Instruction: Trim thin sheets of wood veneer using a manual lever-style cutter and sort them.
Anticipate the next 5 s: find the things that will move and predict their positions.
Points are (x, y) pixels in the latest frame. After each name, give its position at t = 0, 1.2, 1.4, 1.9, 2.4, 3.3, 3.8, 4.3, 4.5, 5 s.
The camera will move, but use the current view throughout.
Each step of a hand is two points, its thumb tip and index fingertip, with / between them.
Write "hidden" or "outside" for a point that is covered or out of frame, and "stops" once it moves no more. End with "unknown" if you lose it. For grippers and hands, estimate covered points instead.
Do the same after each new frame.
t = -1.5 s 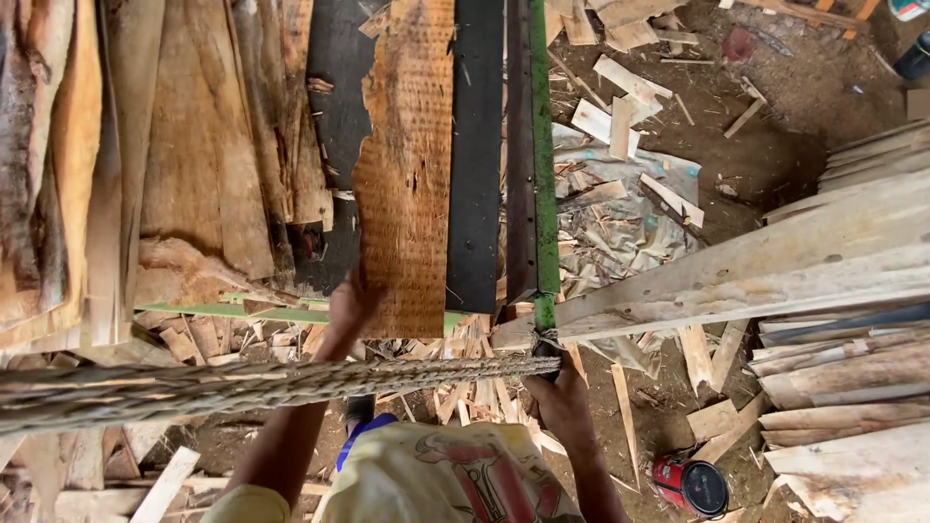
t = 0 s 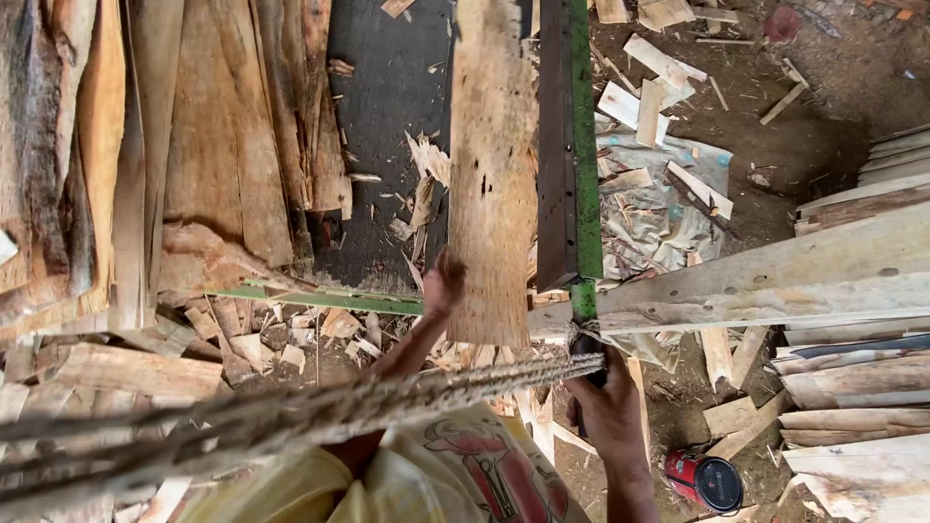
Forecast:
speckled tan veneer sheet: (491, 163) (503, 147) (488, 148) (383, 209) (373, 204) (247, 125) (268, 138) (195, 136) (272, 112) (304, 153)
green cutter lever with blade: (573, 145) (559, 149) (559, 148) (535, 141) (510, 154) (541, 175) (529, 166) (519, 133) (525, 126) (512, 129)
left hand: (455, 258)/(462, 258) (464, 208)/(465, 199) (460, 216)/(454, 193) (301, 332)/(294, 312) (301, 327)/(313, 313) (153, 133)/(137, 125) (167, 138)/(162, 128) (128, 168)/(134, 154) (253, 198)/(261, 183) (253, 224)/(239, 173)
right hand: (563, 374)/(577, 351) (531, 367)/(545, 357) (540, 362)/(551, 356) (561, 378)/(571, 356) (550, 382)/(573, 356) (548, 371)/(554, 352) (531, 364)/(546, 343) (550, 357)/(555, 347) (554, 339)/(564, 332) (545, 323)/(558, 321)

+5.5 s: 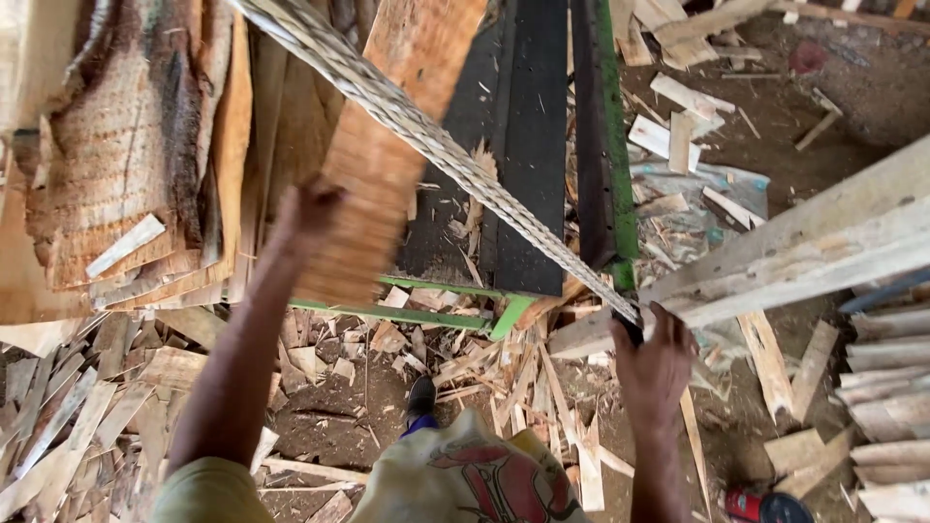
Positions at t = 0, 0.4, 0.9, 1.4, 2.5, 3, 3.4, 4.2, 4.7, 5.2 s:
speckled tan veneer sheet: (389, 131) (466, 143) (577, 15) hidden hidden hidden hidden hidden hidden hidden
green cutter lever with blade: (604, 142) (309, 22) stops
veneer sheet with dark bark streak: (124, 138) (124, 138) (124, 138) (124, 138) (124, 138) (124, 138) (124, 138) outside (73, 144) (123, 157)
small pale rectangular wood offcut: (125, 245) (125, 245) (125, 245) (125, 245) (125, 245) (125, 245) (125, 245) (30, 162) (227, 173) (227, 173)
left hand: (347, 213)/(349, 202) (442, 262)/(443, 263) (384, 275)/(394, 263) (290, 292)/(291, 278) (239, 268)/(229, 266) (129, 257)/(76, 273) (105, 259)/(78, 279) (62, 250)/(82, 255) (113, 317)/(114, 298) (217, 342)/(232, 349)
right hand: (619, 314)/(636, 311) (476, 371)/(481, 343) (567, 212)/(561, 191) (442, 374)/(438, 364) (466, 379)/(463, 377) (369, 317)/(366, 306) (171, 263)/(156, 226) (225, 211)/(236, 218) (299, 229)/(312, 226) (264, 243)/(283, 237)

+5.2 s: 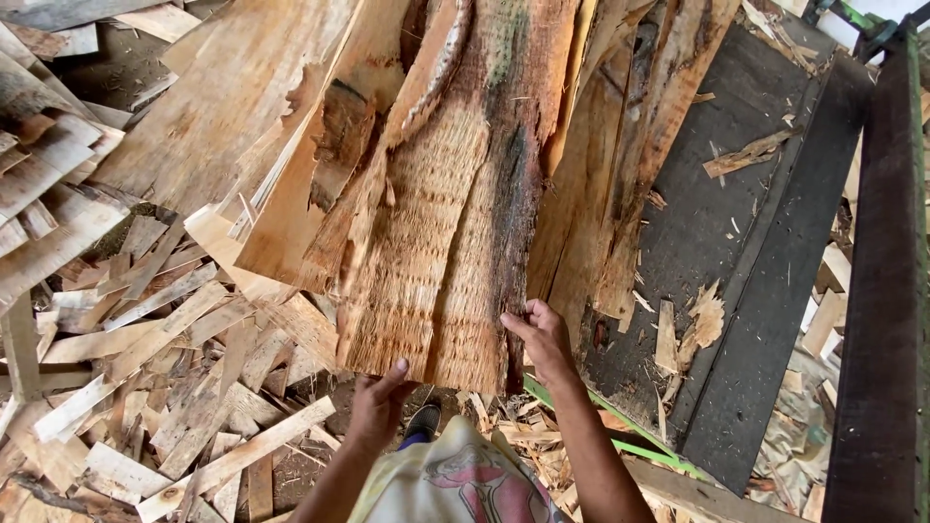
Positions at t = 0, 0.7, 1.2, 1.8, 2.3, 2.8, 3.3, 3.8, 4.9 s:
veneer sheet with dark bark streak: (458, 196) (469, 198) (469, 217) (454, 236) (484, 254) (667, 324) (684, 344) (678, 345) (639, 324)
narrow dark bark strip: hidden hidden hidden hidden hidden hidden (797, 296) (797, 296) (752, 346)
left hand: (401, 368)/(406, 378) (433, 380)/(439, 373) (432, 411)/(444, 411) (421, 443)/(434, 428) (445, 456)/(456, 457) (501, 470)/(491, 499) (548, 391)/(567, 397) (506, 398)/(530, 411) (476, 417)/(489, 391)
right hand: (504, 314)/(515, 312) (504, 305)/(515, 298) (508, 316)/(542, 295) (505, 276)/(512, 269) (516, 320)/(559, 297) (664, 391)/(680, 382) (616, 414)/(642, 394) (641, 481)/(646, 448) (683, 406)/(712, 401)

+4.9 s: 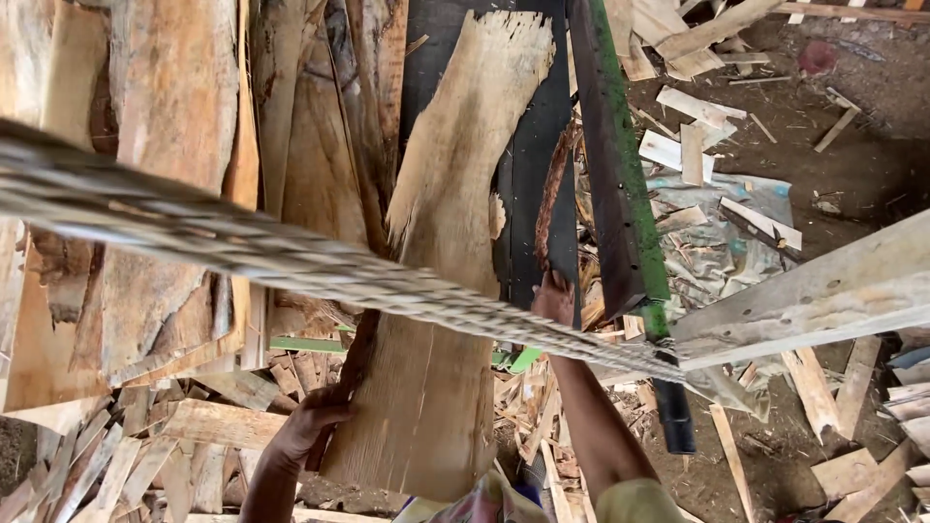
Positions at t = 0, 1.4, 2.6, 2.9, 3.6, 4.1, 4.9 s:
green cutter lever with blade: (618, 167) (618, 167) (555, 172) (556, 162) (559, 161) (550, 171) (554, 184)
veneer sheet with dark bark streak: (443, 240) (454, 228) (491, 219) (494, 205) (504, 198) (498, 191) (502, 184)
left hand: (346, 412)/(359, 380) (405, 377)/(408, 366) (455, 357)/(455, 337) (462, 357)/(460, 338) (486, 338)/(485, 335) (474, 304)/(475, 304) (482, 273)/(482, 273)
right hand: (540, 280)/(560, 261) (582, 392)/(594, 375) (577, 409)/(592, 364) (584, 398)/(598, 363) (587, 390)/(603, 363) (574, 407)/(584, 387) (552, 397)/(565, 380)

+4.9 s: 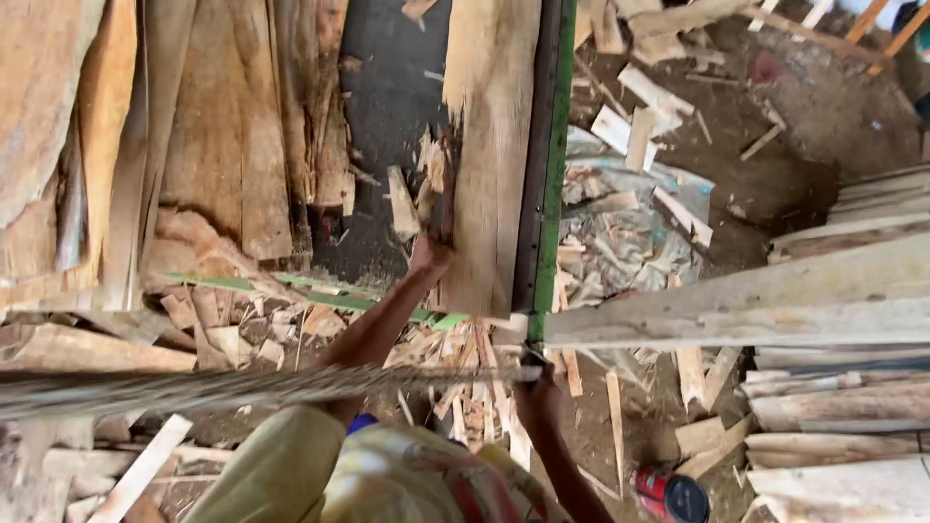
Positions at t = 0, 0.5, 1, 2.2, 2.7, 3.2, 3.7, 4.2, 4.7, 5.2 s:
green cutter lever with blade: (546, 160) (563, 151) (572, 143) (567, 141) (579, 138) (583, 144) (566, 156) (558, 169) (556, 158) (589, 149)
veneer sheet with dark bark streak: (487, 153) (454, 158) (460, 158) (474, 179) (486, 176) (496, 167) (494, 164) (501, 162) (464, 160) (418, 188)
left hand: (457, 245)/(457, 245) (414, 256)/(403, 230) (481, 313)/(449, 272) (414, 329)/(401, 304) (446, 330)/(433, 286) (454, 316)/(441, 277) (457, 305)/(441, 273) (462, 270)/(454, 233) (430, 272)/(422, 244) (357, 333)/(336, 300)
right hand: (518, 375)/(532, 360) (555, 365)/(578, 336) (559, 371)/(580, 343) (557, 379)/(576, 349) (585, 375)/(594, 360) (585, 381)/(596, 357) (556, 386)/(563, 378) (524, 371)/(531, 369) (552, 370)/(565, 350) (571, 363)/(590, 343)

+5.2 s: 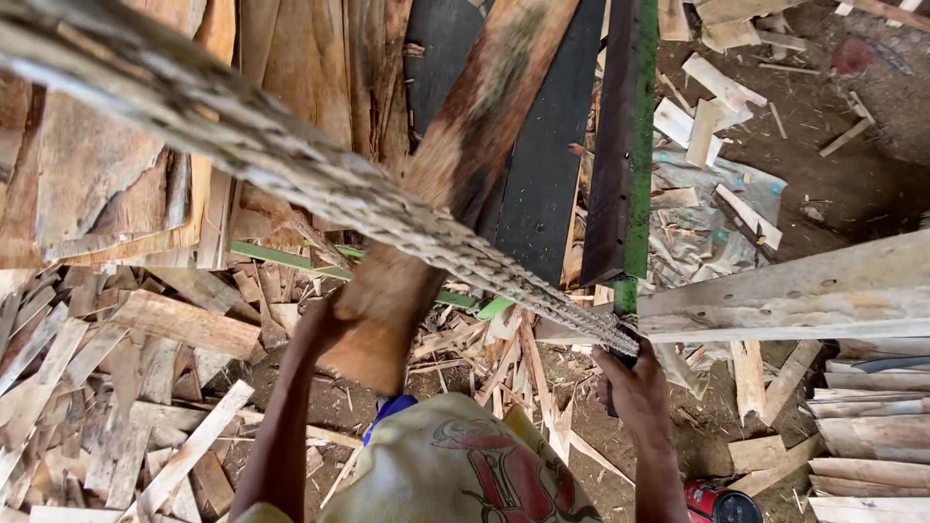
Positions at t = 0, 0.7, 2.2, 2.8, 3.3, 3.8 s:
green cutter lever with blade: (625, 145) (620, 132) (643, 179) (629, 194) (589, 180) (586, 153)
veneer sheet with dark bark streak: (453, 174) (424, 177) (282, 128) (301, 124) (292, 125) (239, 92)
left hand: (387, 310)/(368, 278) (363, 310)/(376, 299) (157, 148)/(131, 129) (193, 114)/(181, 99) (200, 123)/(191, 108) (156, 116)/(161, 107)
right hand: (596, 351)/(616, 334) (588, 351)/(612, 334) (628, 364)/(640, 351) (633, 362)/(633, 348) (568, 356)/(571, 348) (595, 355)/(604, 348)

